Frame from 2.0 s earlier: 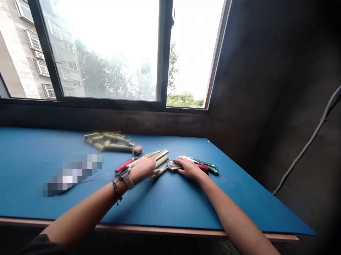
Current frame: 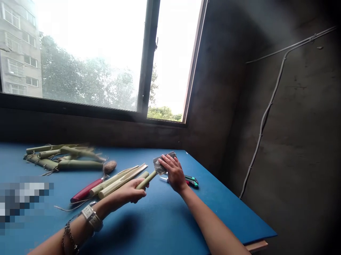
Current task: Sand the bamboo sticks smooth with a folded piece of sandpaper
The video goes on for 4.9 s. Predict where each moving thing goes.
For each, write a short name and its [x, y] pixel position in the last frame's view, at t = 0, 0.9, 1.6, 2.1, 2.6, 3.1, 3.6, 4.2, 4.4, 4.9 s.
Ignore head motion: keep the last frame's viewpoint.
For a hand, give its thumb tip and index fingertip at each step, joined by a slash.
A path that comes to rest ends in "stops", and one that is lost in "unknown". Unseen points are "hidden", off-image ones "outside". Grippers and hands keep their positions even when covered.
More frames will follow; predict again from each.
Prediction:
folded dark sandpaper: [164, 163] [149, 174] [152, 171] [160, 164] [166, 160] [177, 156] [156, 168] [172, 158] [155, 173] [156, 172]
thin split bamboo stick: [151, 177] [153, 167] [153, 163] [155, 165] [155, 173] [157, 178] [152, 169] [154, 178] [155, 172] [154, 169]
left hand: [148, 193]/[148, 188] [145, 194]/[143, 189] [150, 191]/[145, 189] [152, 185]/[152, 188] [153, 191]/[153, 189] [155, 196]/[155, 189] [150, 184]/[151, 185] [149, 195]/[154, 190] [149, 192]/[149, 191] [148, 192]/[149, 188]
right hand: [166, 168]/[156, 160] [157, 175]/[146, 170] [163, 170]/[150, 165] [167, 168]/[155, 162] [169, 166]/[158, 159] [181, 161]/[171, 152] [165, 170]/[153, 165] [176, 164]/[166, 156] [161, 174]/[149, 170] [162, 174]/[150, 169]

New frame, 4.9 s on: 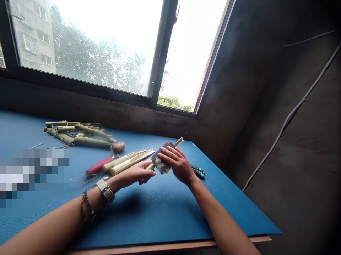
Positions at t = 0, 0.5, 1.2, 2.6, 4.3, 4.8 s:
folded dark sandpaper: [164, 157] [173, 150] [179, 148] [176, 148] [182, 147] [179, 150]
thin split bamboo stick: [164, 154] [156, 156] [163, 163] [160, 161] stops
left hand: [156, 174]/[157, 172] [155, 159]/[158, 168] [157, 176]/[162, 174] [154, 174]/[160, 169] [153, 174]/[155, 175] [157, 165]/[156, 172]
right hand: [170, 160]/[159, 154] [177, 155]/[168, 146] [182, 152]/[173, 144] [180, 154]/[171, 145] [186, 151]/[181, 142] [181, 154]/[173, 146]

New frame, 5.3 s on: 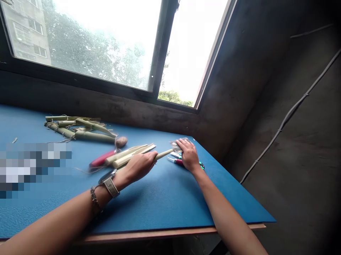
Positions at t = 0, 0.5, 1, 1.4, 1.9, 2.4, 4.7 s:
folded dark sandpaper: [179, 145] [171, 147] [171, 147] [171, 148] [190, 139] [183, 141] [189, 139]
thin split bamboo stick: [163, 154] [166, 146] [171, 144] [172, 144] [156, 161] [154, 165] [154, 165]
left hand: [154, 160]/[156, 156] [156, 156]/[156, 152] [156, 155]/[153, 152] [156, 156]/[155, 153] [152, 165]/[146, 169] [137, 166]/[136, 168] unknown
right hand: [182, 150]/[174, 142] [177, 151]/[167, 144] [176, 151]/[166, 145] [172, 154]/[162, 147] [194, 144]/[190, 134] [187, 146]/[181, 137] [185, 146]/[176, 137]

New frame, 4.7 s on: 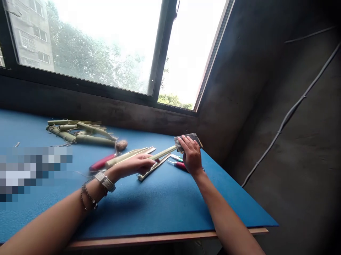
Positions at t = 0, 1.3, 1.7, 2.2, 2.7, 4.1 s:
folded dark sandpaper: [188, 142] [190, 142] [189, 143] [172, 147] [170, 149] [190, 145]
thick green bamboo tube: hidden hidden [167, 155] [168, 145] [171, 147] [168, 149]
right hand: [184, 149]/[175, 140] [184, 150]/[177, 141] [182, 150]/[176, 141] [174, 154]/[164, 148] [174, 155]/[163, 148] [184, 149]/[178, 138]

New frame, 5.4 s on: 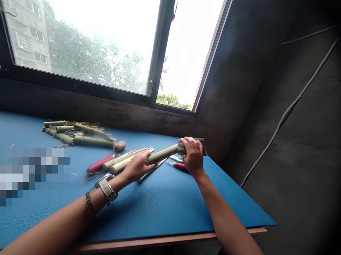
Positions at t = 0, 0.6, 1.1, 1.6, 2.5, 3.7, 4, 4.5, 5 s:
folded dark sandpaper: [192, 146] [170, 155] [174, 152] [169, 153] [170, 152] [190, 143] [198, 142] [198, 142] [188, 144]
thick green bamboo tube: [168, 152] [170, 149] [170, 150] [168, 147] [169, 150] [168, 156] [170, 156] [170, 161] [168, 181]
left hand: [158, 163]/[153, 162] [157, 163]/[154, 161] [158, 164]/[153, 162] [158, 163]/[155, 160] [158, 166]/[149, 168] [156, 170]/[149, 170] [155, 172]/[152, 171] [159, 175]/[159, 171] [163, 186]/[173, 184]
right hand: [183, 152]/[176, 141] [165, 162]/[156, 154] [169, 159]/[160, 151] [165, 162]/[154, 154] [166, 162]/[154, 155] [182, 150]/[173, 142] [200, 143]/[195, 135] [198, 142]/[195, 133] [190, 146]/[187, 137]

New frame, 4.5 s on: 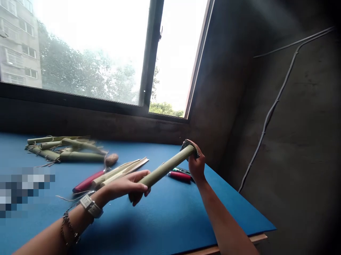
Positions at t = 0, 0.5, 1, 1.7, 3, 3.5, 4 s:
folded dark sandpaper: [190, 149] [181, 151] [181, 151] [160, 164] [150, 178] [151, 179] [142, 192]
thick green bamboo tube: [163, 171] [159, 193] [159, 187] [132, 153] [126, 157] stops
left hand: [151, 187]/[152, 182] [154, 200]/[165, 195] [153, 194]/[170, 185] [144, 159]/[143, 155] [132, 155]/[132, 165] unknown
right hand: [190, 149]/[187, 140] [182, 153]/[179, 144] [183, 152]/[179, 145] [151, 176]/[142, 170] [147, 181]/[136, 173] [149, 181]/[137, 171] [143, 186]/[132, 179]

